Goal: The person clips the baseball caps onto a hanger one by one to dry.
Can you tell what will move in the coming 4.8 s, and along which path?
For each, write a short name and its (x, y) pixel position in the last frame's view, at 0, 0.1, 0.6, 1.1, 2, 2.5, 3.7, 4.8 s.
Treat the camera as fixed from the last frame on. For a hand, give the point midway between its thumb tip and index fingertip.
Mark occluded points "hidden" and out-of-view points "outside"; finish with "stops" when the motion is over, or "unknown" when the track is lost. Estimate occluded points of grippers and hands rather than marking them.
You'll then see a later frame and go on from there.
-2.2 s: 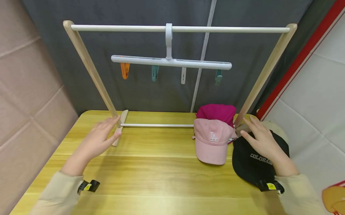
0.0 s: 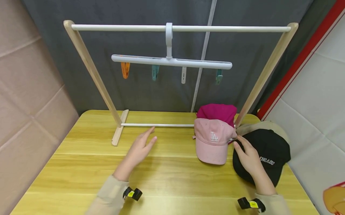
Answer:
left hand: (155, 132) (156, 133) (164, 133) (172, 134) (186, 138) (190, 141) (197, 143) (198, 145)
right hand: (237, 139) (236, 140) (235, 142) (233, 144) (231, 148) (230, 149) unknown

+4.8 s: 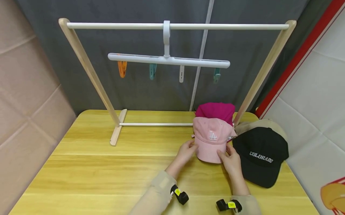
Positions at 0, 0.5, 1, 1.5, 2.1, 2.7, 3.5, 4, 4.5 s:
light pink LA baseball cap: (211, 139) (210, 139) (210, 139) (208, 139) (207, 140) (205, 139) (203, 137) (198, 136) (193, 136)
left hand: (196, 144) (197, 146) (199, 150) (199, 149) (196, 148) (192, 145) (188, 144) (184, 143) (180, 142)
right hand: (224, 148) (223, 148) (224, 147) (222, 147) (221, 148) (217, 148) (215, 146) (211, 145) (206, 143)

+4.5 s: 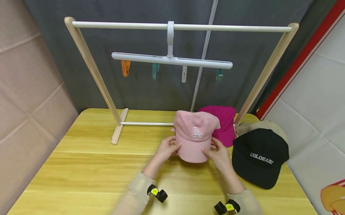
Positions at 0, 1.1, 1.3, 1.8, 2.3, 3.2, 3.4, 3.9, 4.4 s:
light pink LA baseball cap: (195, 136) (183, 133) (180, 132) (174, 133) (169, 132) (161, 129) (160, 128) (157, 126) (154, 124)
left hand: (181, 142) (169, 141) (167, 140) (160, 141) (155, 141) (146, 140) (145, 139) (141, 136) (138, 134)
right hand: (207, 143) (196, 140) (193, 139) (187, 140) (182, 138) (176, 134) (174, 133) (173, 130) (170, 128)

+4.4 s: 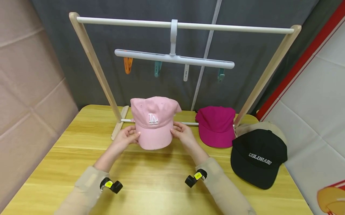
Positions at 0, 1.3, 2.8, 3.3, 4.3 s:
light pink LA baseball cap: (154, 122) (147, 114) (143, 105) (144, 103) (144, 102)
left hand: (139, 131) (130, 123) (126, 114) (126, 111) (126, 109)
right hand: (171, 127) (163, 119) (158, 112) stops

